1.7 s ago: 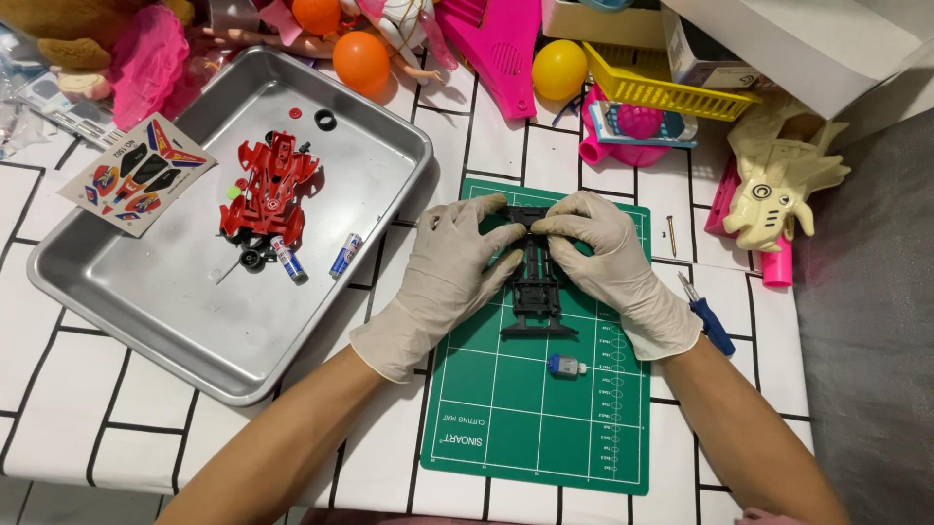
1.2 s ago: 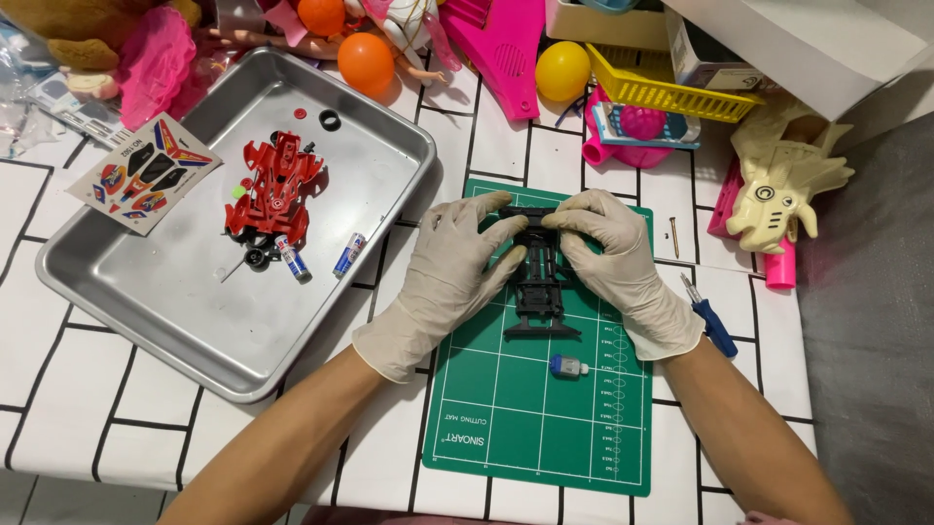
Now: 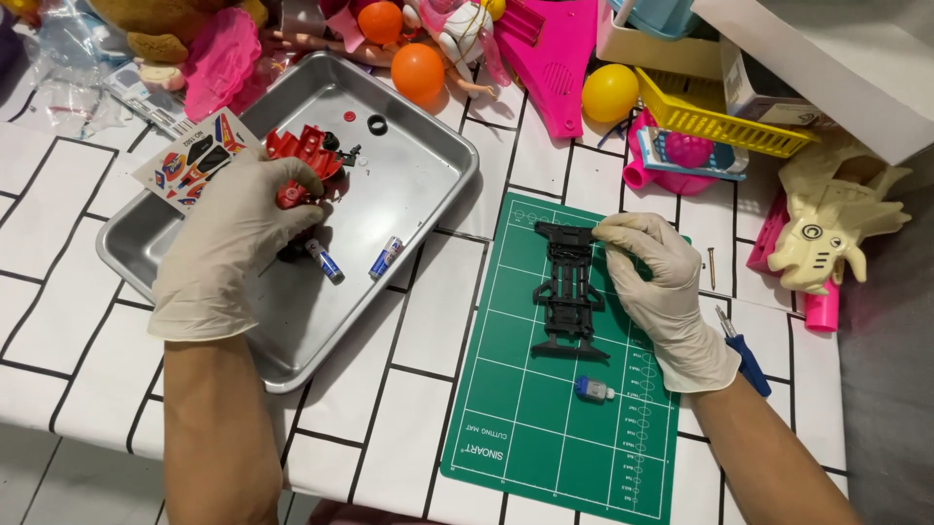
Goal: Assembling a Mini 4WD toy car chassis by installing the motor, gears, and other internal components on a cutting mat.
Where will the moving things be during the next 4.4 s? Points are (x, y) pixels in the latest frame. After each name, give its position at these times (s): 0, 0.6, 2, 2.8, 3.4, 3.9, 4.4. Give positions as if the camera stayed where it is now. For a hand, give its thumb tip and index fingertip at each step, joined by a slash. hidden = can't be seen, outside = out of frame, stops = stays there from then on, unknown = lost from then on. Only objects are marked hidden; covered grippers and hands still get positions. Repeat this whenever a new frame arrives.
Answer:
red car body shell: (299, 166) (243, 183) hidden (226, 229) stops
blue and silver battery: (324, 261) (359, 235) (423, 191) stops
left hand: (319, 220)/(323, 198) (261, 213)/(259, 191) (302, 204)/(312, 176) (325, 214)/(334, 199) (404, 204)/(411, 195) (572, 286)/(575, 280) (578, 279)/(580, 274)
right hand: (609, 236)/(595, 233) (610, 239)/(593, 232) (608, 239)/(592, 235) (606, 237)/(591, 236) (608, 240)/(603, 231) (570, 289)/(574, 268) (567, 279)/(568, 269)

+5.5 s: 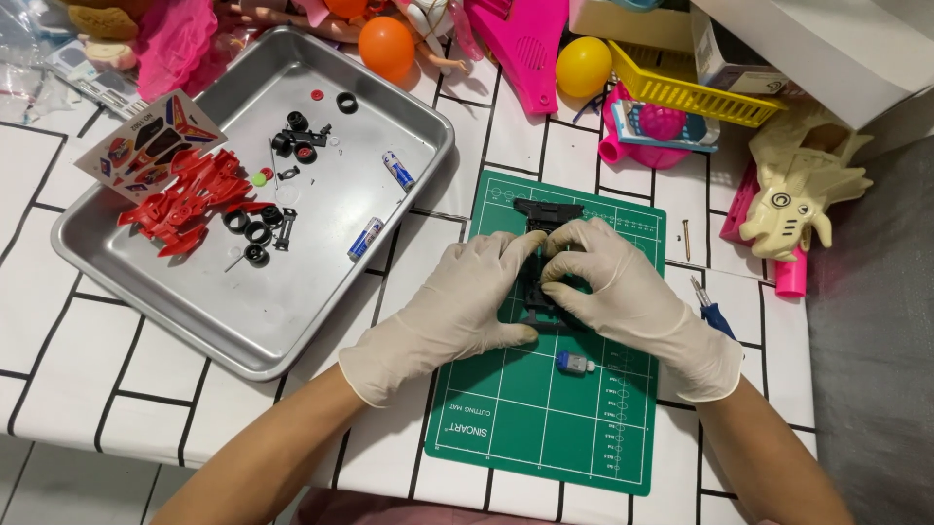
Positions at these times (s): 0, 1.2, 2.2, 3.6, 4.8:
left hand: (529, 338)/(537, 236) (532, 335)/(535, 227) (531, 338)/(536, 230) (532, 338)/(536, 226) (548, 332)/(538, 219)
right hand: (547, 286)/(551, 286) (549, 274)/(544, 271) (545, 286)/(544, 279) (540, 276)/(546, 269) (575, 234)/(569, 229)

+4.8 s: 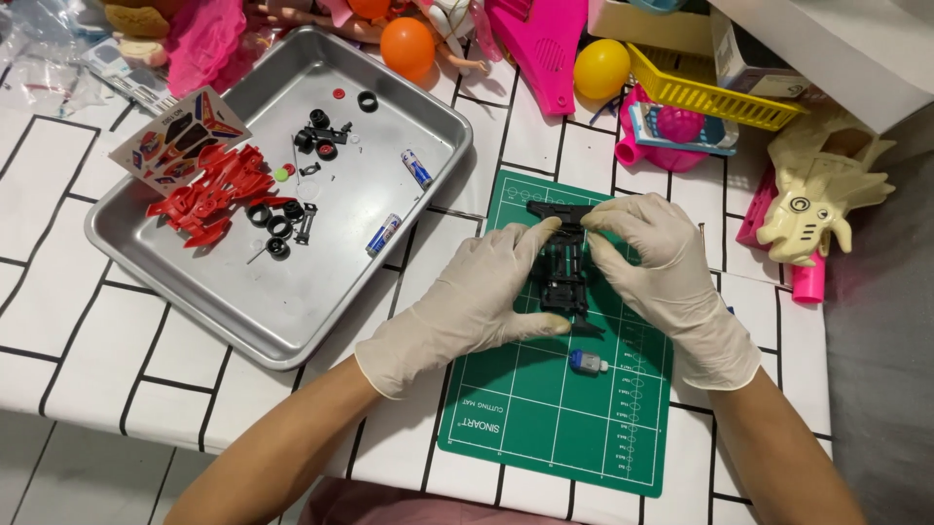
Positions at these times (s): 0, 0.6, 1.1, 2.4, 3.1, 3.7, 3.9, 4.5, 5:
small black wheel: (304, 141) (304, 141) (304, 141) (304, 141) (260, 152) hidden hidden hidden (266, 160)
thin metal axle: (296, 160) (296, 160) (296, 160) (296, 160) (296, 160) (296, 160) (296, 160) (305, 145) (515, 227)
left hand: (562, 328)/(554, 217) (304, 136)/(332, 103) (315, 166)/(320, 141) (238, 168)/(258, 151) (265, 168)/(276, 145) (289, 168)/(294, 158) (288, 169)/(294, 164) (289, 163)/(280, 148) (474, 233)/(494, 233)
right hand: (590, 233)/(585, 228) (620, 214)/(610, 201) (612, 206)/(607, 201) (614, 209)/(602, 199) (607, 206)/(600, 202) (608, 206)/(600, 202) (608, 206)/(600, 202) (612, 204)/(604, 200) (569, 248)/(576, 216)

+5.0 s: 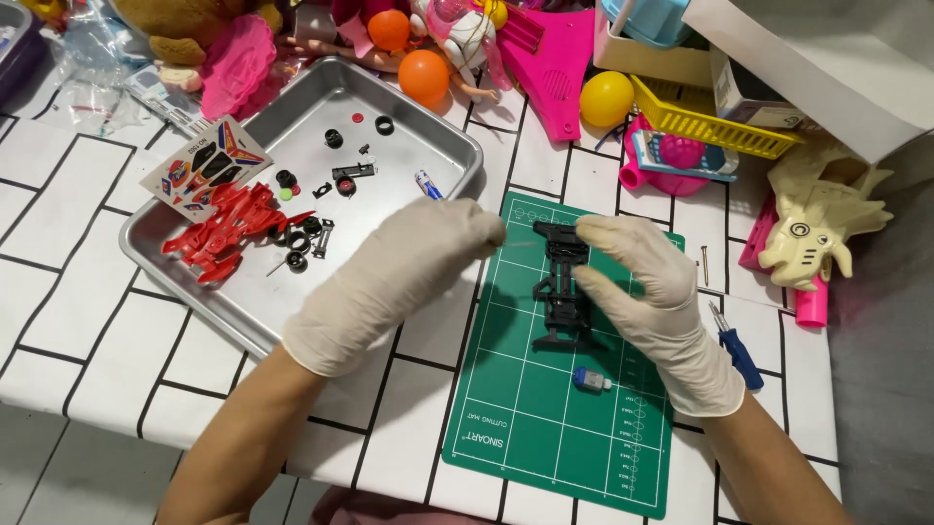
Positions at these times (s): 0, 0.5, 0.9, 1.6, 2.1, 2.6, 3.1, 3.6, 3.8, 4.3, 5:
small black wheel: (333, 139) (333, 139) (403, 187) (555, 292) (555, 300) (554, 305) (555, 317) (556, 321) (558, 323) stops
thin metal axle: (518, 244) (558, 282) (565, 288) (576, 297) (564, 308) (561, 311) (563, 320) (564, 328) hidden hidden hidden
left hand: (479, 249)/(498, 250) (450, 194)/(458, 170) (336, 149)/(346, 136) (561, 294)/(568, 269) (549, 301)/(557, 278) (554, 310)/(564, 285) (554, 318)/(569, 297) (551, 325)/(560, 308) (554, 330)/(564, 310) (543, 326)/(568, 322) (551, 341)/(559, 320)
right hand: (570, 265)/(577, 235) (568, 271)/(563, 270) (603, 252)/(584, 245) (595, 292)/(579, 293) (579, 309)/(566, 311) (578, 314)/(564, 313) (574, 327)/(559, 339) (576, 331)/(557, 326) (582, 333)/(558, 321) (576, 342)/(561, 343) (577, 337)/(569, 328)

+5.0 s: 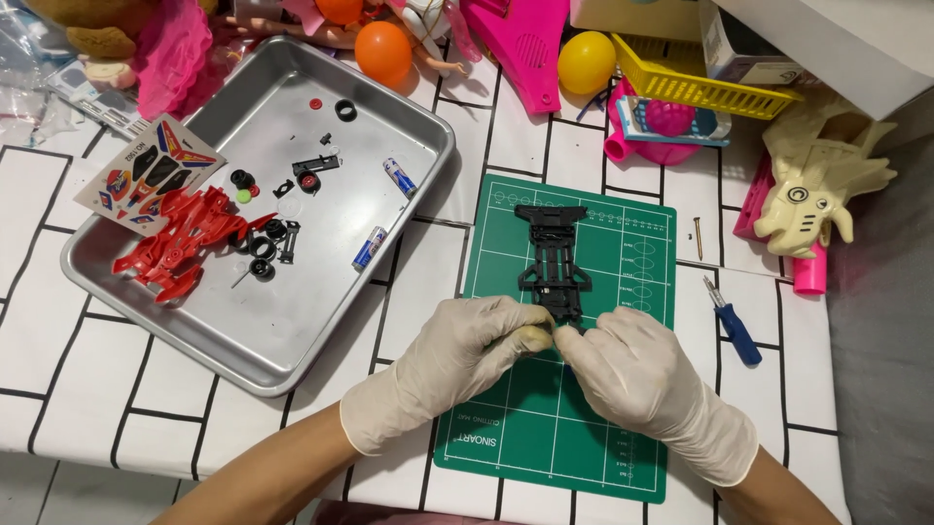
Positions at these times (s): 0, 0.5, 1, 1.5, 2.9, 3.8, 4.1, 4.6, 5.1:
small black wheel: (549, 328) (550, 335) (549, 335) (548, 331) (598, 276) (575, 305) (575, 310) (571, 317) (571, 319)
small black wheel: (309, 182) (309, 182) (309, 182) (309, 182) (300, 169) (563, 302) (564, 308) (563, 316) (563, 318)
left hand: (543, 342)/(550, 318) (547, 341)/(558, 310) (541, 346)/(555, 316) (536, 343)/(551, 314) (297, 178)/(310, 164) (568, 316)/(568, 274) (567, 324)/(570, 282) (568, 334)/(571, 294) (568, 336)/(566, 296)
right hand: (570, 335)/(560, 326) (563, 335)/(543, 341) (566, 341)/(542, 335) (567, 337)/(545, 334) (593, 282)/(588, 283) (579, 304)/(569, 297) (582, 309)/(572, 316) (578, 313)/(568, 325) (574, 318)/(565, 325)

